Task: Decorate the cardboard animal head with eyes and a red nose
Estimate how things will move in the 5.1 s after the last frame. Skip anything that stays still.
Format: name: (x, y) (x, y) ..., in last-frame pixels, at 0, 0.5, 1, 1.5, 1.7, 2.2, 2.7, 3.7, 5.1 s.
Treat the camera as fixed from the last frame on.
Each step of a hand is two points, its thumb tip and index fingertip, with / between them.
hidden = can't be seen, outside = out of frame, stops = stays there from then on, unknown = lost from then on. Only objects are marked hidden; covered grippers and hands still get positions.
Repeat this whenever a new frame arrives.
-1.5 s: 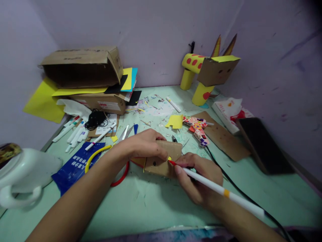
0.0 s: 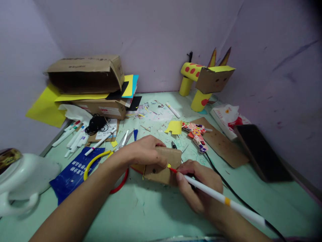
cardboard animal head with pointed ears: (162, 167) (162, 167) (162, 167) (162, 160) (162, 160) (162, 160) (165, 145) (162, 148) (170, 148)
white marker with red tip: (215, 195) (217, 190) (216, 187) (233, 176) (251, 169) (193, 168) (185, 168) (242, 137) (213, 157)
small yellow paper dot: (169, 165) (169, 166) (169, 166) (164, 146) (143, 137) hidden hidden hidden (121, 176)
left hand: (164, 166)/(167, 156) (164, 166)/(167, 157) (164, 166)/(166, 156) (164, 147)/(159, 120) (145, 136)/(143, 127) (133, 148)/(136, 150) (160, 147)/(151, 138) (159, 150)/(148, 139) (172, 153)/(158, 137)
right hand: (179, 173)/(178, 177) (180, 171)/(181, 176) (180, 169)/(180, 174) (203, 149)/(203, 142) (207, 141)/(211, 134) (174, 185)/(175, 147) (166, 167)/(181, 145) (218, 129)/(201, 139) (184, 152)/(183, 158)

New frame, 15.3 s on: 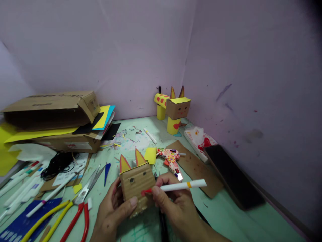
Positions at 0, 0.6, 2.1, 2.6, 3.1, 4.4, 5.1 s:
cardboard animal head with pointed ears: (138, 187) (139, 188) (138, 187) (138, 186) (136, 186) (128, 197) (127, 198)
white marker with red tip: (175, 187) (178, 188) (185, 187) (190, 193) (184, 189) (156, 206) (156, 207)
left hand: (136, 193)/(125, 175) (136, 196)/(128, 173) (134, 195)/(128, 173) (134, 194)/(125, 173) (132, 192)/(125, 173) (69, 222)/(74, 225) outside
right hand: (152, 188)/(154, 193) (155, 187)/(154, 196) (158, 185)/(158, 191) (160, 188)/(159, 192) (158, 186)/(157, 192) (145, 208)/(143, 194) (147, 213)/(143, 194)

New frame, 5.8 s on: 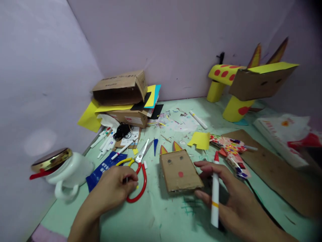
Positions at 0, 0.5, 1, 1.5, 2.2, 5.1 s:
cardboard animal head with pointed ears: (179, 171) (177, 171) (187, 172) (186, 172) (186, 173) (186, 174)
white marker with red tip: (215, 189) (224, 197) (299, 203) (257, 207) (256, 201) hidden
left hand: (138, 180)/(139, 184) (170, 168)/(164, 158) (180, 171)/(163, 149) (180, 172)/(166, 151) stops
right hand: (200, 187)/(198, 173) (197, 177)/(193, 163) (228, 179)/(219, 167) (207, 182)/(202, 184) (207, 181)/(206, 190) unknown

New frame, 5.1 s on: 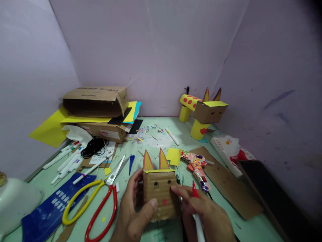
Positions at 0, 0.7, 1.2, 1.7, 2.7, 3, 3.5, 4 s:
white marker with red tip: hidden (203, 192) (198, 223) (195, 223) (196, 226) (215, 211) (201, 202) (203, 204)
left hand: (154, 195)/(143, 170) (157, 196)/(143, 170) (155, 194)/(142, 171) (155, 195)/(142, 171) (157, 196)/(142, 172) (157, 196)/(142, 171) (162, 197)/(143, 171) (161, 197)/(143, 172)

